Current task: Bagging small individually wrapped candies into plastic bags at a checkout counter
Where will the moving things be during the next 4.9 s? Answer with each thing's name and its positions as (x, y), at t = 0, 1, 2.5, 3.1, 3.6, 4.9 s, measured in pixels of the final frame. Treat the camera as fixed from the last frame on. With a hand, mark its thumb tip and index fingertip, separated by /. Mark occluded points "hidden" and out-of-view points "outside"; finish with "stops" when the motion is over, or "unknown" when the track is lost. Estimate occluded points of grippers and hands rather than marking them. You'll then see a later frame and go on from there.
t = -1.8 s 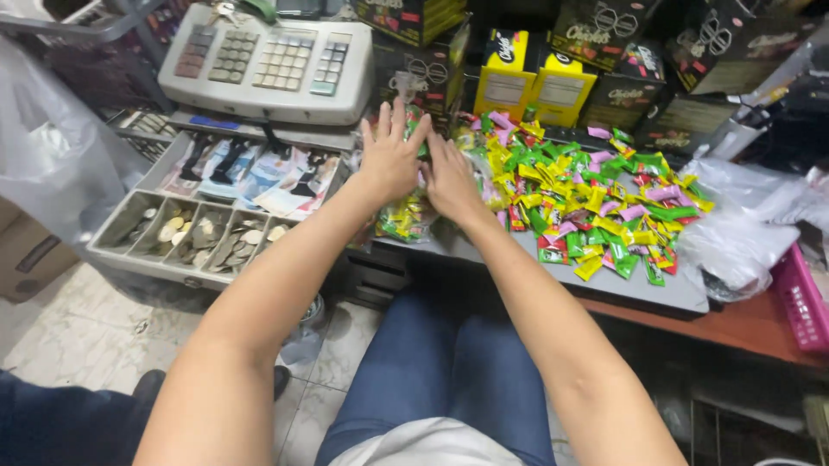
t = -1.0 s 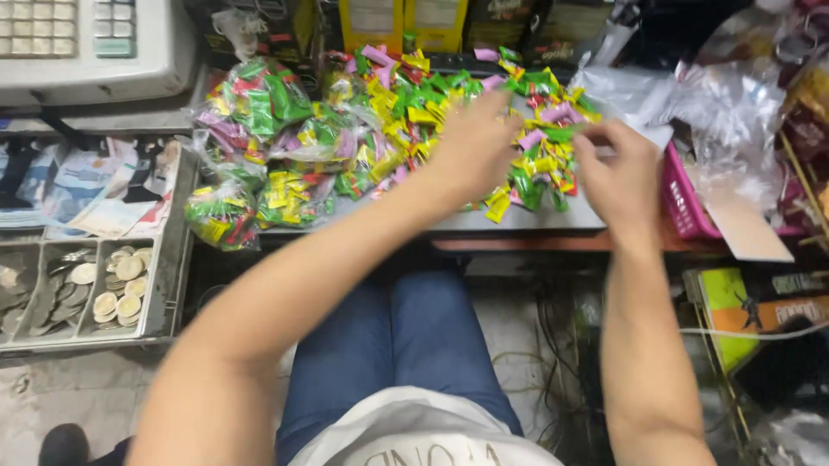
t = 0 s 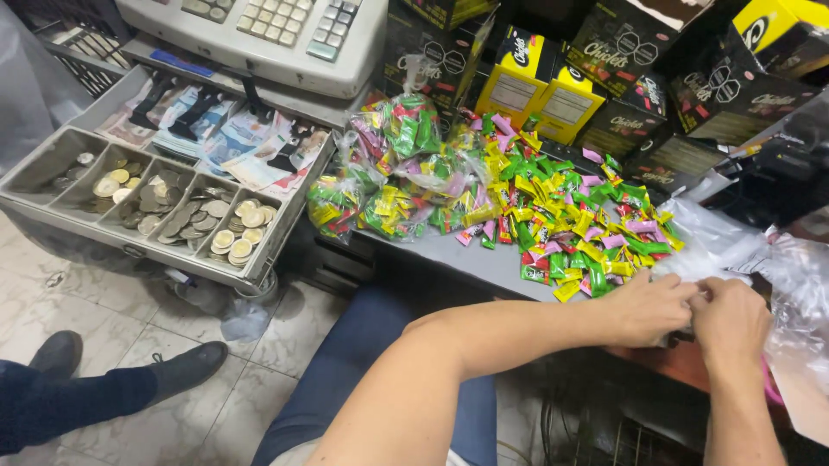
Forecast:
small clear plastic bag: hidden hidden (592, 187) (593, 182) (599, 118) (580, 126)
bundle of empty plastic bags: (706, 246) (724, 287) hidden (780, 296) stops
left hand: (667, 325)/(677, 316) (645, 213)/(646, 224) (662, 117)/(638, 105) (693, 151)/(653, 137) (578, 106)/(583, 90) (562, 109)/(555, 122)
right hand: (699, 296)/(697, 292) (765, 228)/(763, 251) (637, 166)/(653, 156) (641, 165)/(662, 143) (589, 167)/(595, 155) (596, 134)/(587, 124)

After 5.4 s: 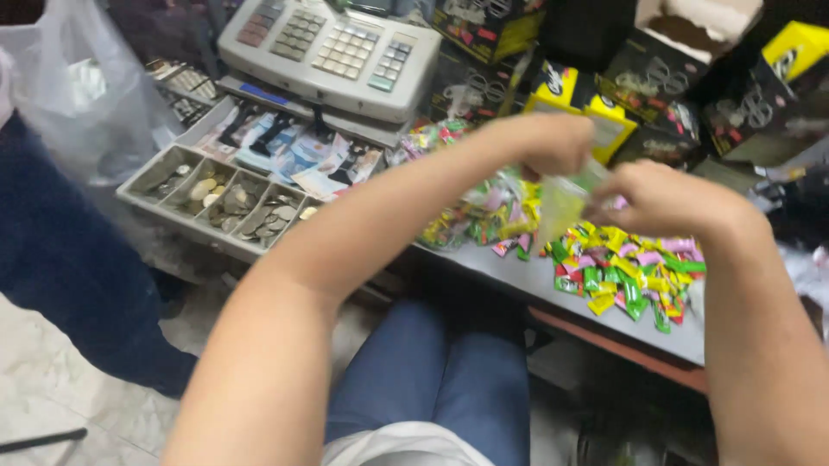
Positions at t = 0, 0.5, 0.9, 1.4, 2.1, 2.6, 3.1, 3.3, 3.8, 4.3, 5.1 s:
small clear plastic bag: (567, 201) (584, 146) (600, 96) (570, 187) (568, 172) (565, 172) (600, 188) (586, 174) (564, 180) (595, 190) (578, 205)
yellow wrapped candy: hidden hidden hidden hidden (641, 186) (710, 142) hidden hidden hidden hidden hidden
left hand: (563, 162)/(566, 172) (710, 101)/(715, 108) (586, 119)/(583, 126) (580, 145)/(584, 152) (544, 128)/(575, 143) (547, 133)/(571, 147) (577, 162)/(598, 151) (558, 145)/(588, 141) (550, 148)/(579, 145) (584, 171)/(609, 151) (567, 182)/(593, 171)
right hand: (585, 216)/(587, 221) (698, 145)/(727, 133) (692, 112)/(702, 77) (598, 224)/(604, 211) (627, 198)/(621, 179) (676, 139)/(695, 120) (660, 97)/(664, 79) (625, 197)/(630, 183) (616, 213)/(616, 213) (644, 149)/(653, 141) (636, 228)/(630, 224)

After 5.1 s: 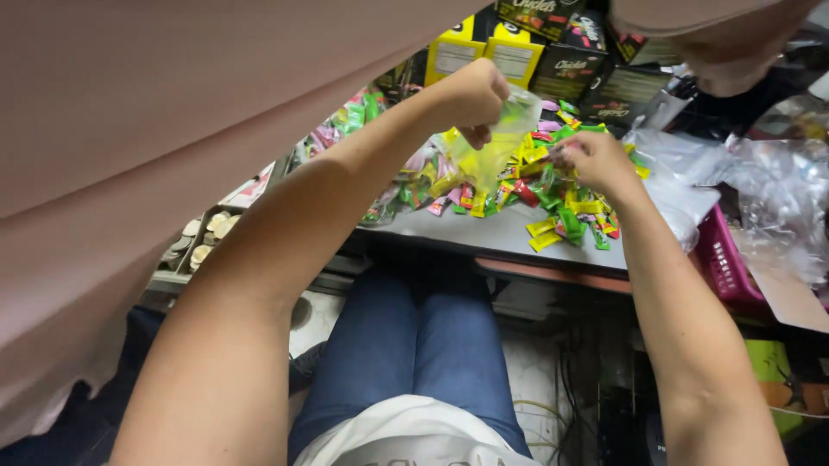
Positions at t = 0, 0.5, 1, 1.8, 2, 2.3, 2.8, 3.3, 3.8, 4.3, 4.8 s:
small clear plastic bag: (499, 142) (500, 136) (502, 130) (494, 150) (499, 139) (494, 126) (494, 101) (479, 82) (487, 97) (517, 127) (487, 120)
yellow wrapped candy: hidden hidden hidden hidden hidden hidden hidden (560, 115) (590, 72) (557, 55) hidden
left hand: (481, 121)/(506, 104) (505, 125)/(514, 96) (496, 105)/(510, 73) (498, 112)/(524, 94) (493, 110)/(516, 71) (490, 109)/(506, 74) (482, 78)/(506, 30) (487, 30)/(499, 6) (493, 37)/(494, 15) (515, 91)/(545, 41) (491, 91)/(502, 65)
right hand: (564, 152)/(558, 149) (586, 124)/(584, 112) (563, 158)/(558, 144) (545, 38)/outside (570, 58)/(562, 12) (530, 170)/(538, 150) (538, 147)/(534, 150) (543, 114)/(538, 116) (583, 66)/(578, 64) (536, 54)/(535, 59) (527, 158)/(528, 142)

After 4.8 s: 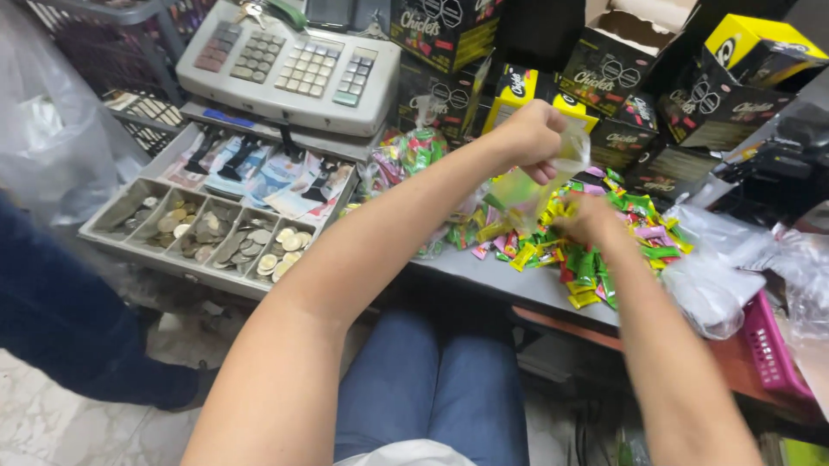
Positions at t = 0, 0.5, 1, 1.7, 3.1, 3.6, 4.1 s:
small clear plastic bag: (538, 175) (531, 183) (536, 182) (540, 190) (537, 195) (544, 192) (541, 186)
yellow wrapped candy: hidden (575, 203) (648, 143) hidden hidden hidden hidden
green wrapped candy: hidden hidden hidden hidden hidden (627, 159) (603, 181)
left hand: (546, 151)/(557, 129) (536, 157)/(548, 137) (540, 158)/(560, 136) (562, 164)/(570, 137) (555, 165)/(564, 137) (557, 160)/(567, 134) (557, 159)/(568, 133)
right hand: (567, 215)/(569, 200) (579, 212)/(573, 194) (615, 148)/(624, 143) (578, 205)/(588, 196) (601, 211)/(592, 205) (635, 156)/(631, 143) (604, 188)/(601, 173)

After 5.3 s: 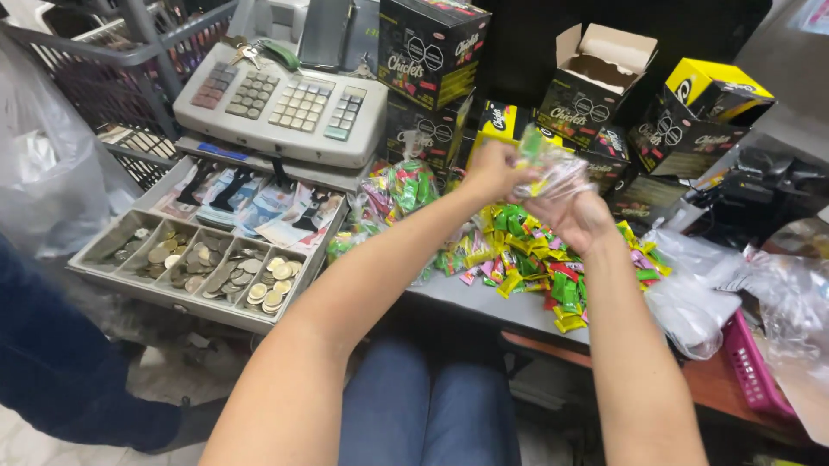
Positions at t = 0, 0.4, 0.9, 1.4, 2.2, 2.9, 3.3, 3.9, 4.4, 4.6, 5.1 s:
small clear plastic bag: (551, 168) (541, 185) (526, 182) (541, 146) (534, 151) (538, 163) (531, 163) (522, 176) (528, 211) (524, 215) (530, 207)
pink wrapped candy: hidden hidden hidden hidden hidden hidden hidden (572, 195) (583, 156) (573, 173) (512, 244)
left hand: (533, 171)/(524, 167) (543, 189)/(531, 175) (517, 154)/(507, 152) (544, 114)/(535, 118) (528, 108)/(530, 115) unknown
right hand: (569, 160)/(537, 163) (538, 183)/(535, 179) (557, 230)/(562, 211) (567, 176)/(565, 171) (526, 203)/(531, 183) (542, 179)/(549, 182) (555, 167)/(554, 174) (565, 204)/(573, 196) (574, 166)/(575, 158) (580, 180)/(561, 173) (594, 242)/(605, 217)

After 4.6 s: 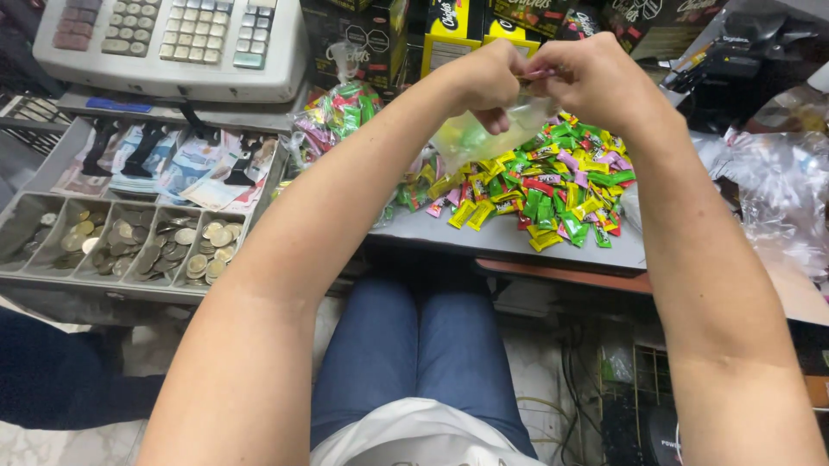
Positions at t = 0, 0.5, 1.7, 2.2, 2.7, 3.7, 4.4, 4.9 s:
small clear plastic bag: (490, 132) (495, 122) (495, 129) (496, 119) (494, 120) (508, 140) (498, 127) (497, 125)
pink wrapped candy: (539, 74) (480, 168) (488, 168) (483, 166) (477, 168) (495, 177) (501, 146) (495, 149)
yellow wrapped candy: hidden hidden hidden hidden (582, 91) (544, 46) hidden hidden
left hand: (494, 98)/(527, 83) (505, 95)/(526, 60) (502, 76)/(532, 54) (495, 76)/(526, 50) (494, 80)/(520, 58) (525, 101)/(544, 76) (516, 92)/(528, 58) (504, 96)/(517, 52)
right hand: (548, 81)/(525, 75) (569, 152)/(580, 122) (559, 58)/(548, 47) (557, 158)/(546, 151) (589, 101)/(589, 97) (551, 36)/(552, 17) (576, 98)/(565, 86) (581, 181)/(559, 183)

